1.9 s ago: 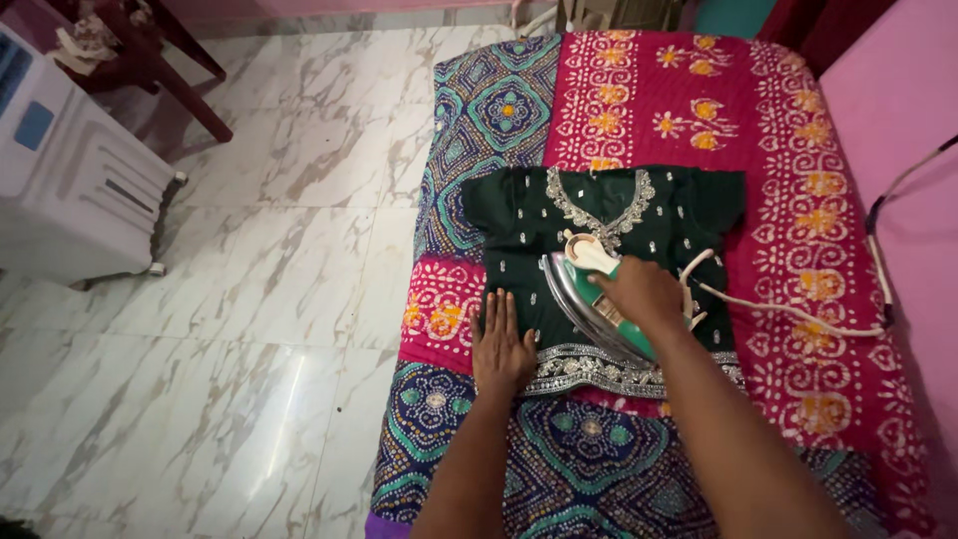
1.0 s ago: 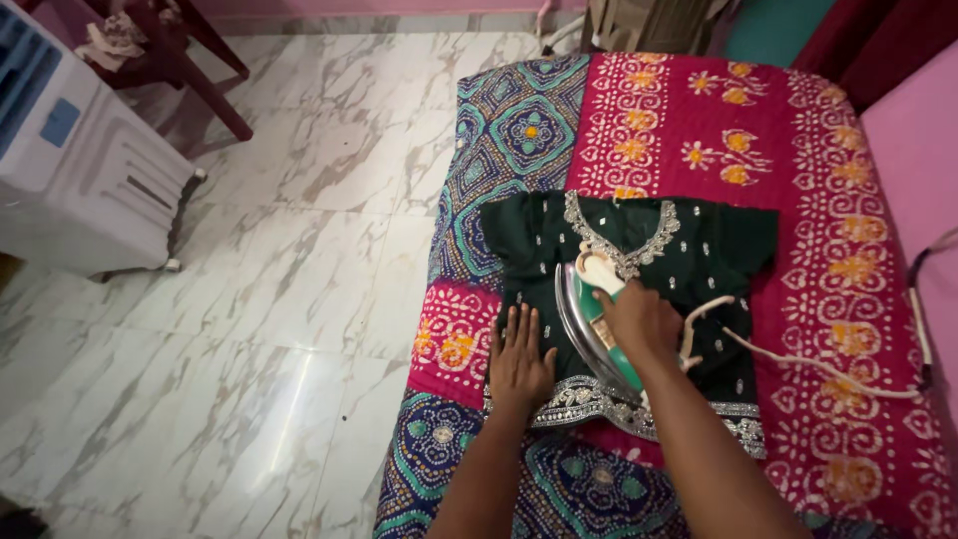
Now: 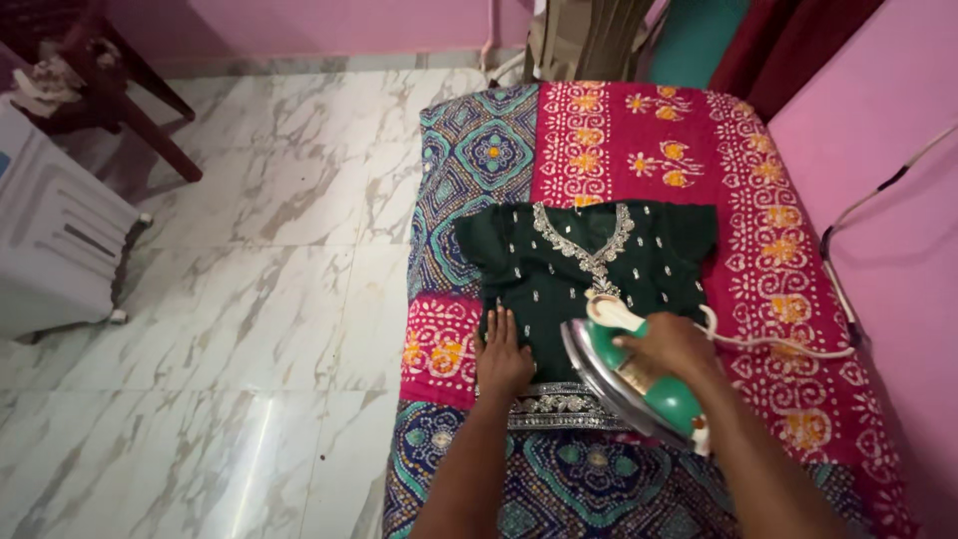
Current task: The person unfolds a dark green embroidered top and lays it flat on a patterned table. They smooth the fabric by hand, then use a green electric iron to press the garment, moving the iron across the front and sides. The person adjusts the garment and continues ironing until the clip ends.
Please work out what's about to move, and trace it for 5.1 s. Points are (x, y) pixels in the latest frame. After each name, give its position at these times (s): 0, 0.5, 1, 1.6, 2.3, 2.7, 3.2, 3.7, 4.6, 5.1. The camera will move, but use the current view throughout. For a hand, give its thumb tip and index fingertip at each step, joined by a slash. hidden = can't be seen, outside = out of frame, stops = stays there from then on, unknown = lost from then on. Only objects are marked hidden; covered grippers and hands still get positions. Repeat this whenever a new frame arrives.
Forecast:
green and white electric iron: (635, 377) (584, 313) (557, 304) (540, 308) (516, 257) (513, 280) (501, 233) (506, 258) (485, 256) (479, 255)
left hand: (526, 346)/(505, 308) (481, 273)/(467, 255) (472, 263)/(458, 239) (462, 266)/(437, 235) (456, 269)/(435, 239) (454, 269)/(430, 240) (452, 269)/(433, 241) (451, 267)/(434, 241) (435, 262)/(401, 248) (427, 262)/(400, 248)
right hand: (614, 342)/(643, 341) (576, 289)/(605, 299) (551, 279)/(576, 288) (530, 291)/(558, 299) (507, 233)/(532, 239) (506, 254)/(533, 262) (493, 207)/(519, 214) (498, 238)/(521, 239) (472, 234)/(499, 232) (465, 238)/(492, 231)

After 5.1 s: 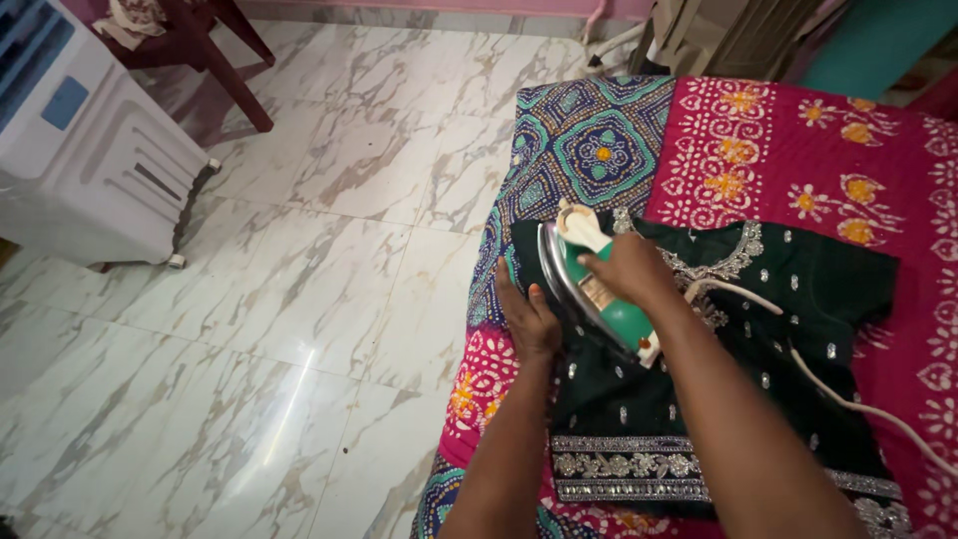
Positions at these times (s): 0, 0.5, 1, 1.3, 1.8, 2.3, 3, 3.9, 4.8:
green and white electric iron: (593, 284) (577, 259) (572, 273) (566, 256) (562, 255) (615, 280) (634, 327) (634, 271) (717, 426)
left hand: (532, 284)/(501, 261) (533, 298)/(500, 260) (542, 287)/(494, 261) (531, 298)/(494, 258) (534, 286)/(514, 258) (545, 283)/(493, 260) (565, 291)/(545, 258) (578, 298)/(562, 266) (572, 293)/(561, 255)
right hand: (582, 262)/(614, 257) (570, 230)/(600, 229) (563, 251)/(589, 238) (554, 229)/(583, 220) (557, 228)/(583, 222) (614, 250)/(641, 251) (632, 293)/(668, 286) (632, 239)/(659, 235) (714, 403)/(743, 391)

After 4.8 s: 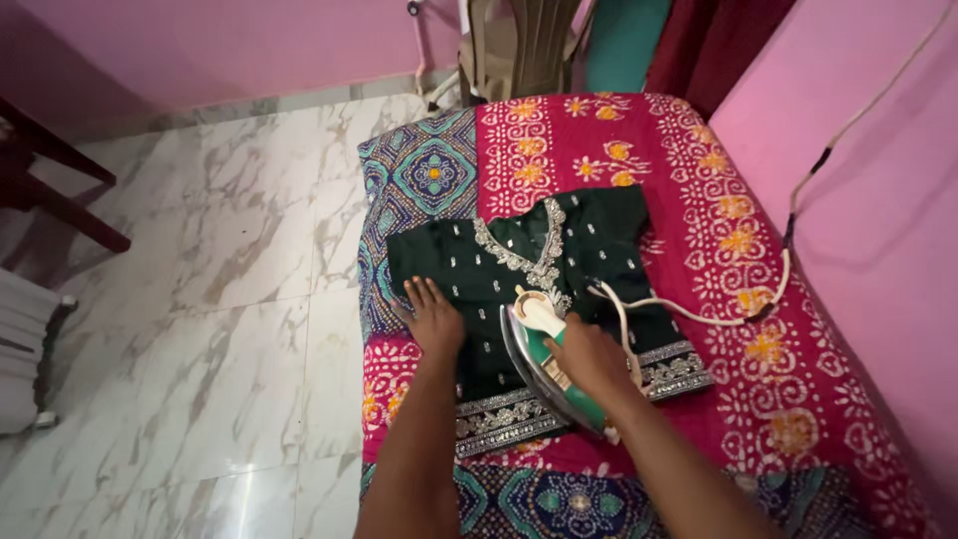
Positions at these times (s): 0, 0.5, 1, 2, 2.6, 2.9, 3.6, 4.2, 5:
green and white electric iron: (554, 359) (563, 347) (588, 351) (660, 355) (763, 303) (728, 308) (720, 299) stops
dark green embroidered top: (542, 307) (542, 307) (542, 307) (542, 307) (542, 307) (542, 307) (542, 307) (537, 318) (562, 194)
left hand: (444, 304)/(424, 276) (505, 348)/(482, 321) (500, 344)/(479, 320) (500, 340)/(481, 315) (548, 335)/(537, 300) (597, 347)/(588, 317) (582, 369)/(573, 330) (455, 409)/(424, 391) (396, 115)/(378, 96)
right hand: (548, 344)/(568, 328) (565, 323)/(588, 315) (587, 330)/(607, 322) (659, 318)/(674, 306) (773, 279)/(799, 282) (729, 282)/(760, 278) (662, 348)/(670, 317) (641, 399)/(648, 363) (758, 84)/(770, 74)

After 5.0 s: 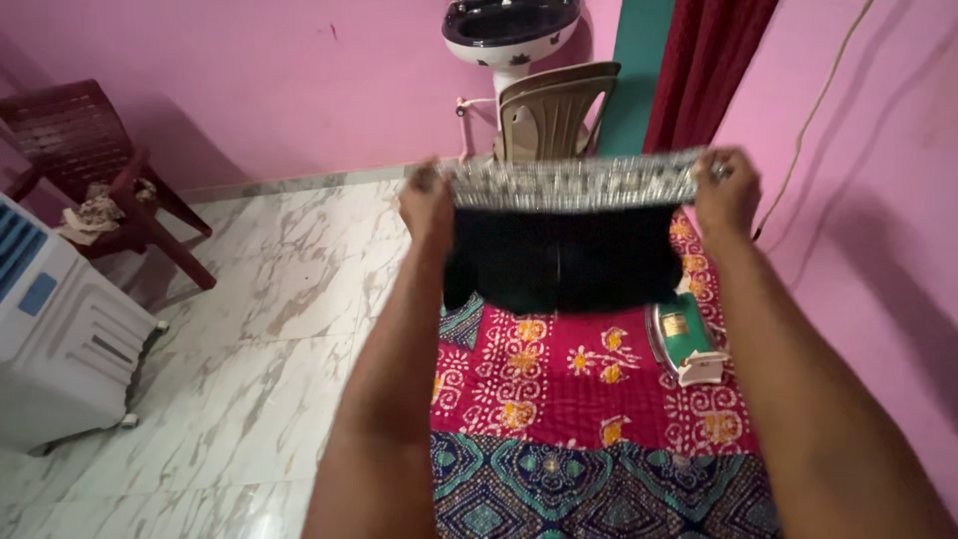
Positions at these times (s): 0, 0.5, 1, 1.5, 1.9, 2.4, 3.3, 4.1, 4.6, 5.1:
green and white electric iron: (684, 332) (684, 332) (684, 332) (684, 332) (696, 320) (711, 319) (681, 282) (701, 312) (707, 303) (704, 300)
dark green embroidered top: (563, 240) (554, 275) (546, 354) stops
left hand: (448, 177)/(438, 165) (460, 307)/(455, 307) (467, 443)/(456, 435) (536, 404)/(525, 406) (582, 366)/(575, 377) (580, 380)/(582, 381) (577, 383)/(579, 385) (708, 374)/(681, 350) (728, 348)/(702, 343) (719, 352)/(697, 344)
right hand: (696, 169)/(703, 163) (670, 303)/(671, 284) (652, 421)/(660, 418) (633, 384)/(635, 385) (704, 313)/(720, 293) (712, 307)/(717, 312) (682, 306)/(693, 298) (686, 357)/(694, 351) (736, 366)/(736, 348) (797, 358)/(797, 364)

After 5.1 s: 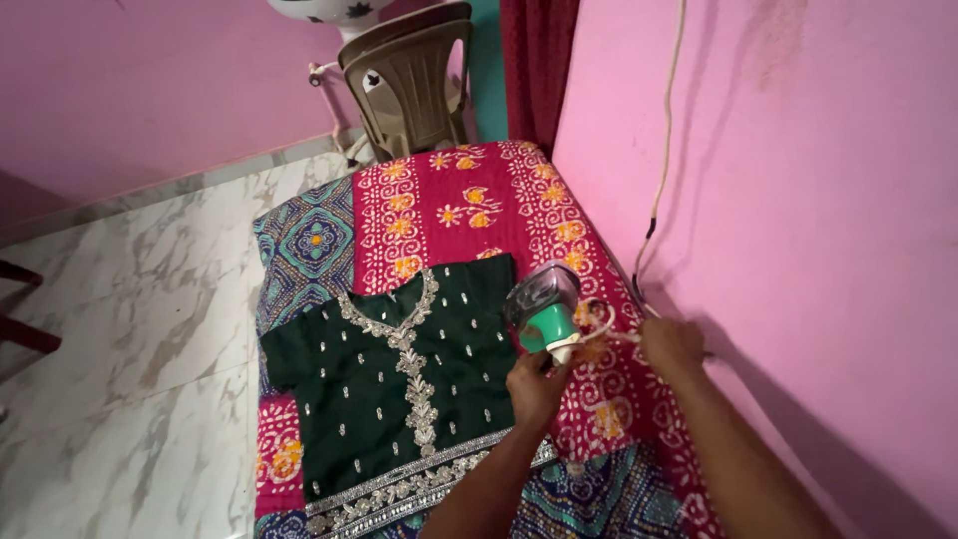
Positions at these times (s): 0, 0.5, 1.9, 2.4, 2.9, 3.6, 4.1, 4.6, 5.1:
left hand: (572, 363)/(551, 358) (556, 361)/(547, 353) (560, 364)/(551, 356) (555, 365)/(548, 353) (563, 367)/(549, 355) (560, 367)/(546, 358) (531, 385)/(541, 361) (441, 406)/(426, 376) (436, 406)/(408, 372)
right hand: (653, 339)/(654, 343) (682, 316)/(674, 309) (649, 364)/(646, 372) (647, 355)/(645, 347) (684, 380)/(689, 376) (646, 374)/(650, 369) (547, 370)/(557, 352) (548, 360)/(554, 348) (542, 308)/(553, 309)

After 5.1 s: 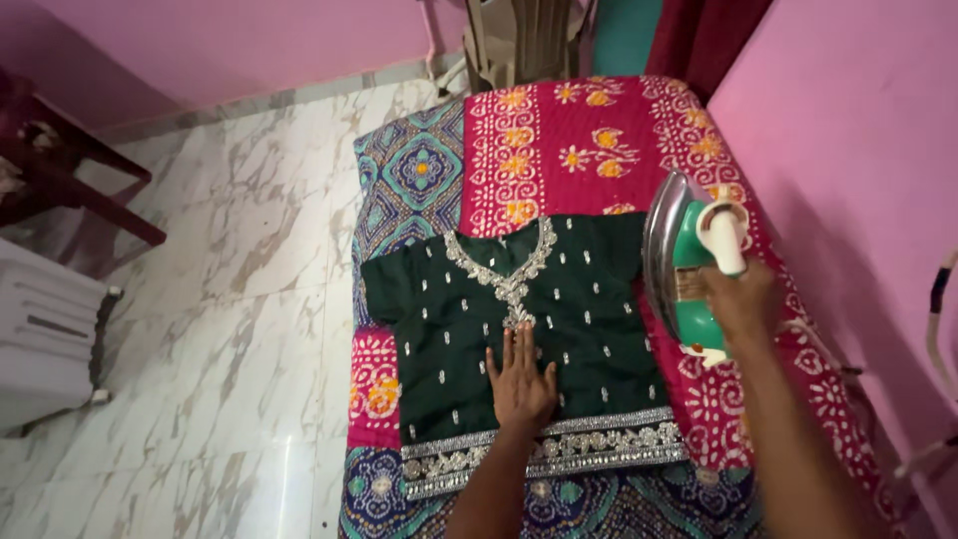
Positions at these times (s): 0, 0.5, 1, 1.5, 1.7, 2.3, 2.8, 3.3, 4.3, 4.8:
green and white electric iron: (695, 269) (615, 343) (596, 328) (585, 294) (585, 280) (585, 301) (575, 254) (581, 271) (571, 266) (575, 263)
left hand: (552, 362)/(525, 321) (547, 361)/(525, 328) (535, 321)/(517, 286) (533, 323)/(512, 285) stops
right hand: (705, 274)/(716, 276) (609, 316)/(624, 308) (591, 304)/(618, 300) (582, 265)/(607, 262) (580, 250)/(604, 246) (577, 266)/(602, 266) (567, 218)/(591, 222) (572, 242)/(592, 239) (562, 233)/(584, 231) (564, 231)/(586, 230)

